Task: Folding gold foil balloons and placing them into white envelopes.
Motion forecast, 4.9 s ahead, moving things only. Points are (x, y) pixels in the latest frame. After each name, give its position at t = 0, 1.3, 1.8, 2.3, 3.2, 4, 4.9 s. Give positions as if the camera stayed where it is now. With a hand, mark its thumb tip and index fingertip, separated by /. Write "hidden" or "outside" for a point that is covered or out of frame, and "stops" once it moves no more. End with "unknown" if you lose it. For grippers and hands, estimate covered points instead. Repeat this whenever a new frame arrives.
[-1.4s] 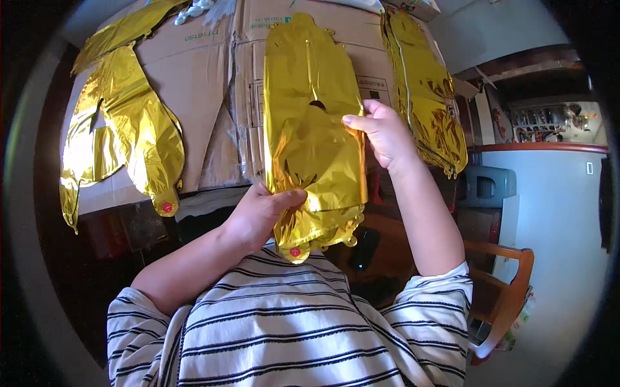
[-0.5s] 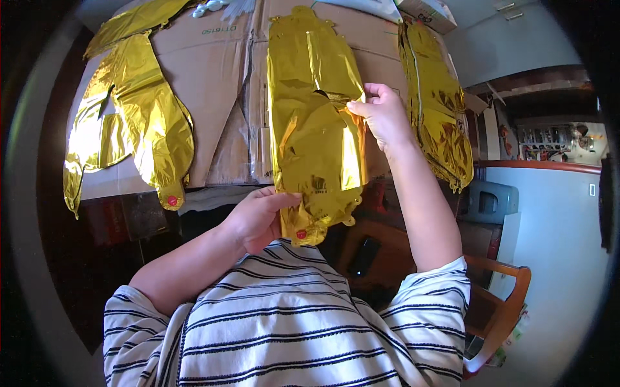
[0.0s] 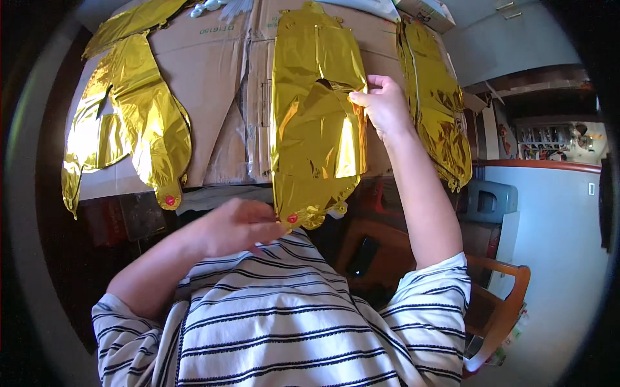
gold foil letter balloon bundle: (318, 118) (319, 111) (318, 106) (317, 104) (319, 108) (319, 121) (317, 112)
left hand: (281, 231)/(283, 226) (295, 120)/(303, 77) (296, 119)/(302, 75) (280, 118)/(290, 82) (335, 68)/(347, 40) (340, 100)/(361, 75) (282, 134)/(277, 121)
right hand: (349, 94)/(361, 80) (359, 151)/(367, 119) (346, 129)/(352, 102) (346, 133)/(352, 102) (344, 135)/(351, 105) (361, 170)/(371, 135) (359, 133)/(359, 120)

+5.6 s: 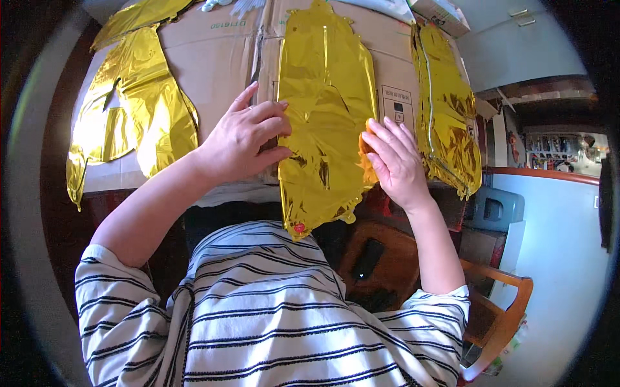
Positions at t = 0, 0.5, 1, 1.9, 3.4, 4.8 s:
gold foil letter balloon bundle: (326, 118) (330, 123) (331, 119) (332, 112) (332, 113) (333, 101)
left hand: (282, 151)/(283, 131) (284, 174)/(279, 154) (278, 181)/(276, 163) (277, 178)/(280, 172) (276, 178)/(276, 181) (275, 173)/(285, 160)
right hand: (370, 155)/(366, 134) (369, 173)/(370, 148) (368, 181)/(369, 153) (370, 178)/(371, 159) (378, 180)/(381, 175) (384, 173)/(386, 167)

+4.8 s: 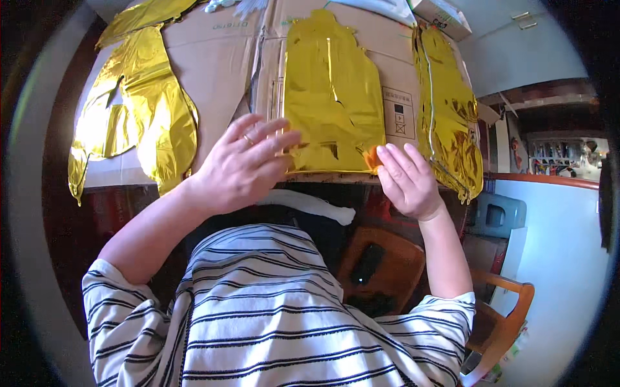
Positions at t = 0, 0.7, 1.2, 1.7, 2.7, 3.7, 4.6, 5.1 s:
left hand: (273, 173)/(284, 159) (322, 156)/(335, 105) (315, 157)/(325, 97) (327, 161)/(315, 105) (314, 139)/(307, 93) (313, 144)/(302, 85) (241, 127)/(250, 77) (228, 123)/(239, 85)
right hand: (384, 175)/(387, 168) (371, 171)/(384, 141) (329, 198)/(335, 160) (355, 147)/(367, 103) (340, 137)/(356, 95) (421, 110)/(415, 90) outside outside

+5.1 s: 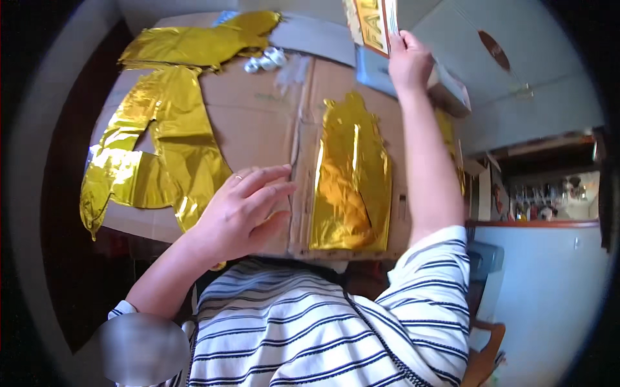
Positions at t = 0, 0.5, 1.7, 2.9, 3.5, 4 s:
gold foil letter balloon bundle: (352, 182) (352, 182) (349, 175) (335, 218) (321, 257) (318, 267)
white backing card with hang hole: (371, 21) (436, 280) (372, 264) (345, 270) (330, 306) (326, 317)
left hand: (280, 217)/(294, 188) (322, 253)/(346, 225) (327, 226)/(332, 212) (272, 279)/(270, 267) (292, 270)/(294, 264) (290, 280)/(288, 246)
right hand: (389, 34)/(390, 35) (465, 295)/(466, 288) (381, 260)/(400, 252) (367, 274)/(363, 271) (369, 276)/(369, 255) (362, 286)/(368, 268)

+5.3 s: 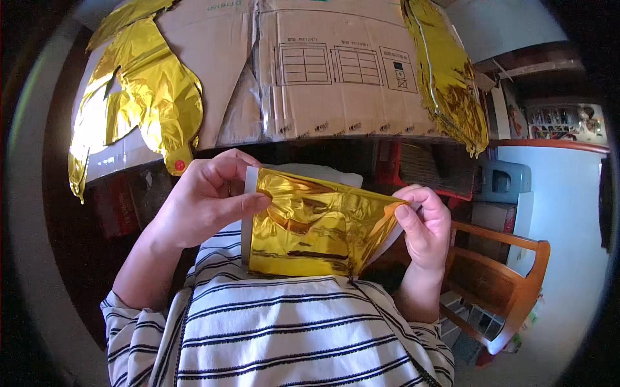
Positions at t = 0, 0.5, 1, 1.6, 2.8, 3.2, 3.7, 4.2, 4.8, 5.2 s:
gold foil letter balloon bundle: (315, 224) (305, 214) (336, 90) (343, 81) (347, 81) (347, 81) (342, 78) stops
white backing card with hang hole: (315, 232) (306, 221) (338, 110) (344, 103) (342, 105) (357, 121) (459, 112) (377, 21) (343, 36) (342, 29)
left hand: (266, 199)/(270, 179) (262, 171)/(268, 171) (287, 62)/(279, 51) (332, 90)/(315, 44) (335, 88)/(325, 46) stops
right hand: (396, 206)/(400, 201) (373, 179)/(370, 178) (374, 62)/(372, 67) (378, 51)/(381, 62) (398, 134)/(383, 144) (411, 140)/(402, 145) (504, 159)/(507, 156) (423, 46)/(424, 45) (390, 81)/(401, 83) (367, 45)/(365, 38)

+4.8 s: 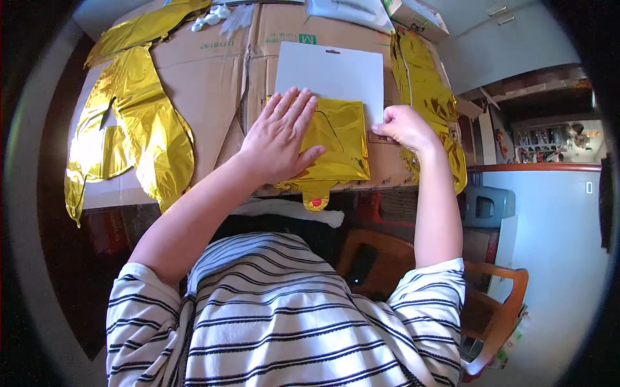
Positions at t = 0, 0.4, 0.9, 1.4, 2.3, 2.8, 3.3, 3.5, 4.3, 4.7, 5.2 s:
gold foil letter balloon bundle: (325, 139) (325, 139) (325, 139) (325, 139) (325, 139) (322, 140) (322, 146) (322, 148) (322, 154) (317, 153) (314, 150)
white backing card with hang hole: (330, 82) (328, 79) (328, 79) (328, 79) (330, 80) (335, 82) (322, 110) (322, 117) (320, 140) stops
right hand: (372, 129)/(383, 131) (351, 97)/(350, 89) (333, 150)/(345, 104) (331, 154)/(345, 105) (332, 150)/(347, 104) (375, 95)/(381, 72) (371, 143)/(372, 109) (373, 152)/(377, 115) (374, 162)/(379, 133) (333, 182)/(344, 142) (345, 191)/(342, 177)

